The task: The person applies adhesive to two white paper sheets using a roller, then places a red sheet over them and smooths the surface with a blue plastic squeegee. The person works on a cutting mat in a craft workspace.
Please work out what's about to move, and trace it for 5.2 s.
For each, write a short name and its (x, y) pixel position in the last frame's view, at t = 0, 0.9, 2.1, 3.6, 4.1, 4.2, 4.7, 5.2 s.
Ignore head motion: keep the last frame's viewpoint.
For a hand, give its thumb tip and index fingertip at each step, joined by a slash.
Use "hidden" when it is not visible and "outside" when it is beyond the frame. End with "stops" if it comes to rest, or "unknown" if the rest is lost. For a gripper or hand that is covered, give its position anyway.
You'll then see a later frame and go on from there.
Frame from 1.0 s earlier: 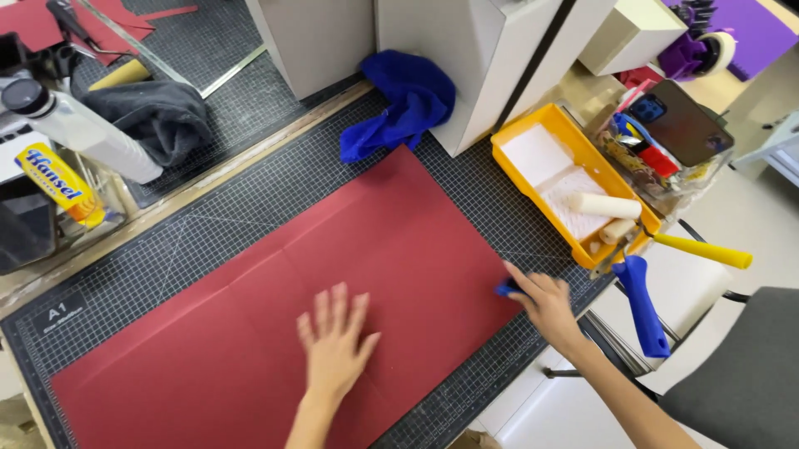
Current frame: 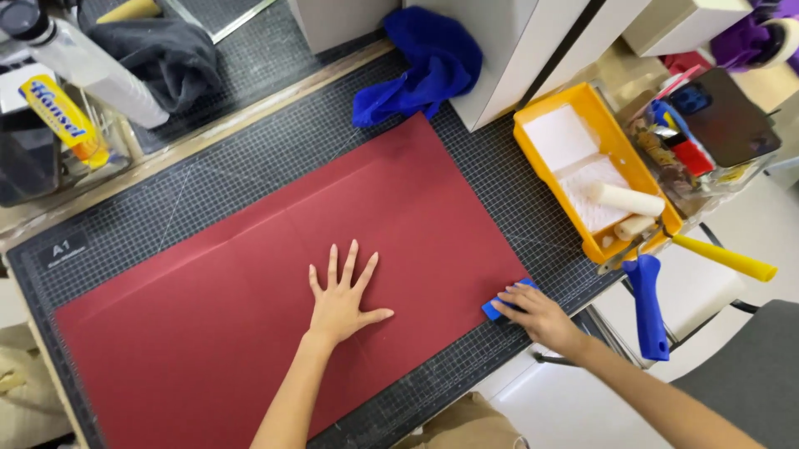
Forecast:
blue plastic squeegee: (508, 299) (376, 384) (451, 307) (394, 273) (380, 236) (325, 269) (361, 282) (438, 196)
left hand: (393, 313)/(378, 257) (391, 313)/(371, 254) (302, 332)/(294, 297) (298, 326)/(289, 294) (301, 324)/(292, 293) (301, 324)/(292, 294) (312, 331)/(301, 300) (300, 327)/(293, 296)
right hand: (511, 320)/(497, 308) (371, 405)/(354, 391) (450, 317)/(465, 301) (395, 292)/(410, 267) (383, 251)/(390, 222) (333, 270)/(329, 245) (376, 279)/(369, 260) (437, 203)/(435, 179)

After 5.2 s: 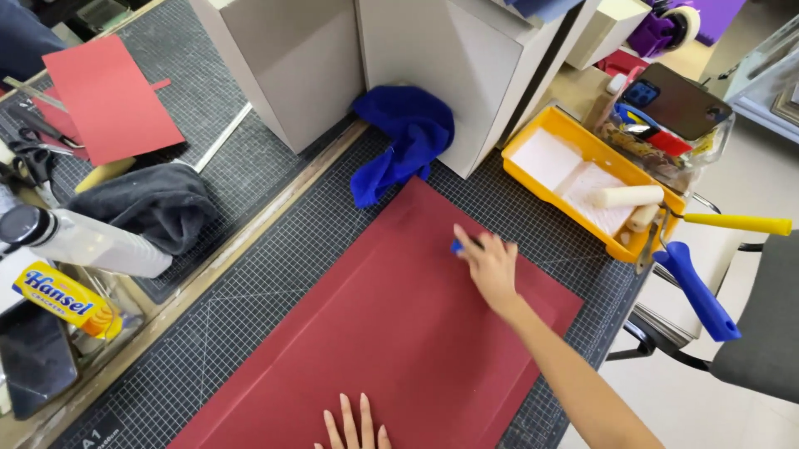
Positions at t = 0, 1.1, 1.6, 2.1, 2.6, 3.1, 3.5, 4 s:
blue plastic squeegee: (464, 246) (418, 237) (400, 242) (415, 211) (387, 233) outside (339, 344) (272, 359)
right hand: (465, 252)/(457, 232) (423, 241)/(412, 227) (402, 251)/(390, 231) (416, 216)/(411, 193) (403, 247)/(409, 234) outside/(438, 439) (355, 349)/(326, 330) (267, 368)/(265, 345)

